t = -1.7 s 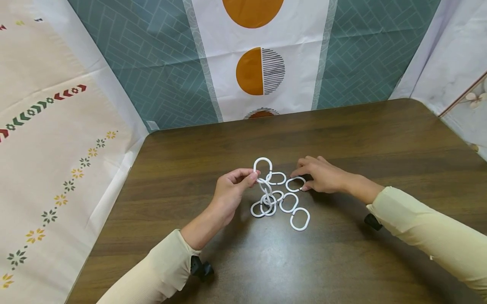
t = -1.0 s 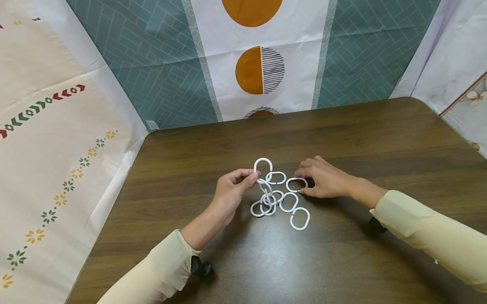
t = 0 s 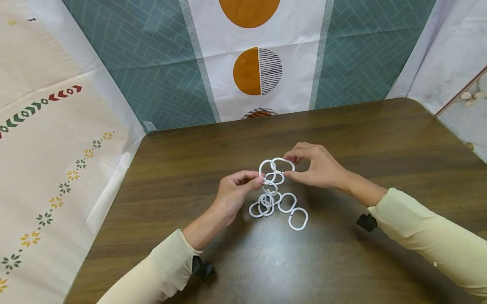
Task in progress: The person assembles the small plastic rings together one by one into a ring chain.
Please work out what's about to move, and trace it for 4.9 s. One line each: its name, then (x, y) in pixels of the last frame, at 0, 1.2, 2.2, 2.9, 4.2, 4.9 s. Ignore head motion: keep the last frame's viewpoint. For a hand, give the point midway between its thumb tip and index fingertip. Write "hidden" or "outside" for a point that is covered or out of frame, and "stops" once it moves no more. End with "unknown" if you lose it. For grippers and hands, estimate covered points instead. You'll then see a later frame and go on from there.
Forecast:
white plastic C-ring: (282, 167) (273, 173) (263, 179) (259, 178) (258, 178) (263, 178)
white plastic C-ring: (275, 178) (275, 178) (275, 178) (275, 178) (281, 177) (277, 162)
left hand: (261, 178) (256, 177) (253, 176) (249, 175) (248, 176) (253, 177)
right hand: (282, 168) (274, 177) (269, 176) (278, 169) (275, 179) (272, 166)

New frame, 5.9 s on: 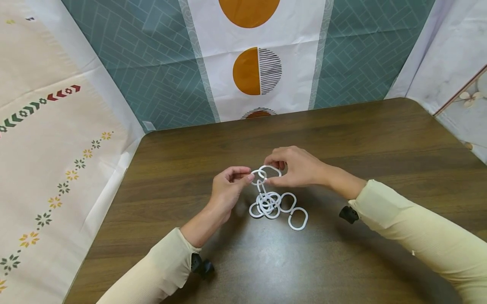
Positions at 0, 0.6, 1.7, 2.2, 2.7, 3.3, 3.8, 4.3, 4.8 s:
white plastic C-ring: (269, 173) (265, 177) (257, 172) (257, 172) (257, 173) (259, 174) (263, 176) stops
white plastic C-ring: (287, 202) (287, 202) (287, 202) (288, 202) (287, 196) (291, 178) (290, 166) (285, 160) (269, 161)
left hand: (251, 174) (255, 178) (248, 175) (248, 175) (248, 176) (250, 176) (254, 179) (256, 179) (259, 180)
right hand: (264, 177) (259, 182) (286, 190) (291, 201) (293, 201) (293, 170) (295, 160) (292, 154) (275, 155)

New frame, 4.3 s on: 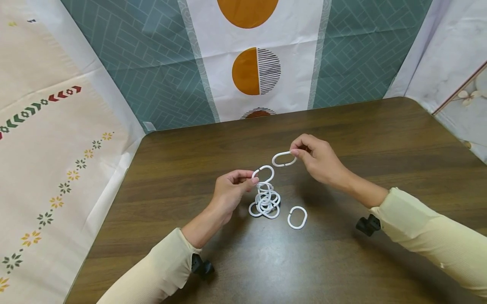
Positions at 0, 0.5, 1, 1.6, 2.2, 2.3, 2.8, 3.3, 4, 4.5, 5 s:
white plastic C-ring: (263, 174) (265, 174) (263, 176) (264, 183) (264, 183) (264, 183) (264, 184) (261, 181) (261, 181) (262, 181) (265, 183)
white plastic C-ring: (284, 159) (267, 160) (260, 164) (266, 172) (267, 179) (267, 179) (259, 170) (256, 166) (257, 168) (257, 168) (261, 169)
white plastic C-ring: (297, 217) (297, 217) (297, 217) (297, 217) (297, 217) (297, 217) (297, 217) (297, 217) (297, 216) (296, 213) (288, 183)
right hand: (290, 153) (273, 155) (265, 160) (266, 163) (263, 170) (263, 171) (280, 171) (291, 200) (292, 220) (291, 213) (282, 183)

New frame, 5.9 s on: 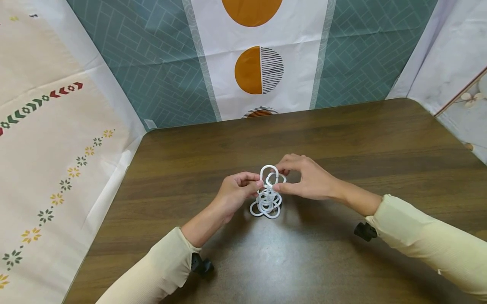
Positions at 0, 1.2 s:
white plastic C-ring: (269, 176) (256, 184)
white plastic C-ring: (276, 180) (251, 170)
left hand: (260, 182) (244, 173)
right hand: (271, 182) (284, 166)

